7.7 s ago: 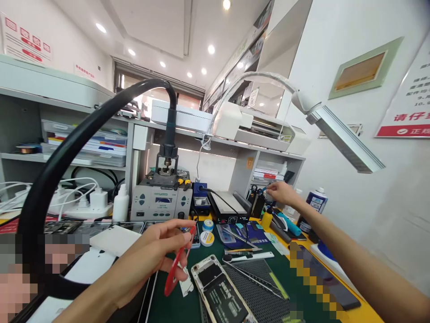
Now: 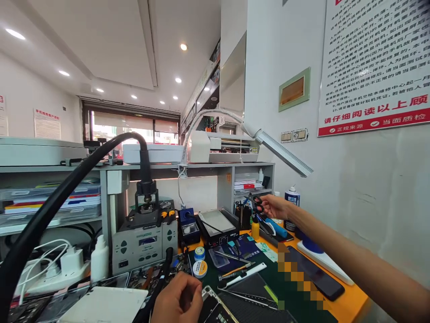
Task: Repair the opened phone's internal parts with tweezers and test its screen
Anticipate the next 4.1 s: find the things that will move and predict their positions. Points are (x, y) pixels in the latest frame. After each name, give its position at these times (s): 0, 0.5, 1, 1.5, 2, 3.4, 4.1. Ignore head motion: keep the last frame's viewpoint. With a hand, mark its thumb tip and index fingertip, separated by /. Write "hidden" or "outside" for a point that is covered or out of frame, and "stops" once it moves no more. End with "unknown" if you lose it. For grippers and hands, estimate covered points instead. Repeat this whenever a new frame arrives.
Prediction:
black-handled scissors: (254, 204) (244, 200) (239, 207) stops
opened phone with black battery: (216, 310) (216, 310) (216, 310) (216, 310) (216, 310) (239, 319) (234, 314)
right hand: (253, 200)/(253, 201) (239, 193)/(241, 193) (229, 201)/(229, 200) (200, 277)/(210, 293) (204, 283)/(214, 296) (232, 316)/outside (240, 322)/outside

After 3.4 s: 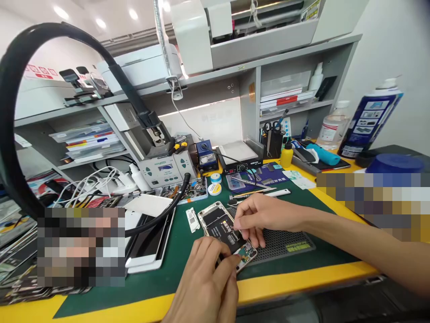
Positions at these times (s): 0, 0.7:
left hand: (229, 268)/(246, 259) (232, 259)/(242, 264)
right hand: (230, 228)/(239, 234) (236, 233)/(242, 236)

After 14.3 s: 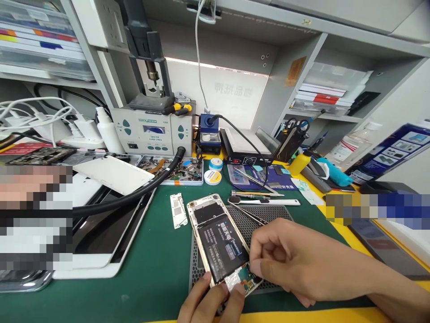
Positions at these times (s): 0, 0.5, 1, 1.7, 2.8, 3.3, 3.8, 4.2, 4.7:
small piece of red adhesive tape: (249, 267) (245, 283) (243, 282) stops
right hand: (258, 266)/(264, 281) (248, 284)/(256, 289) (256, 285)/(255, 287) (256, 282)/(253, 288) (261, 297)/(255, 294) (265, 288)/(254, 289) (267, 288)/(252, 289) (265, 288)/(254, 289) (262, 288)/(255, 289)

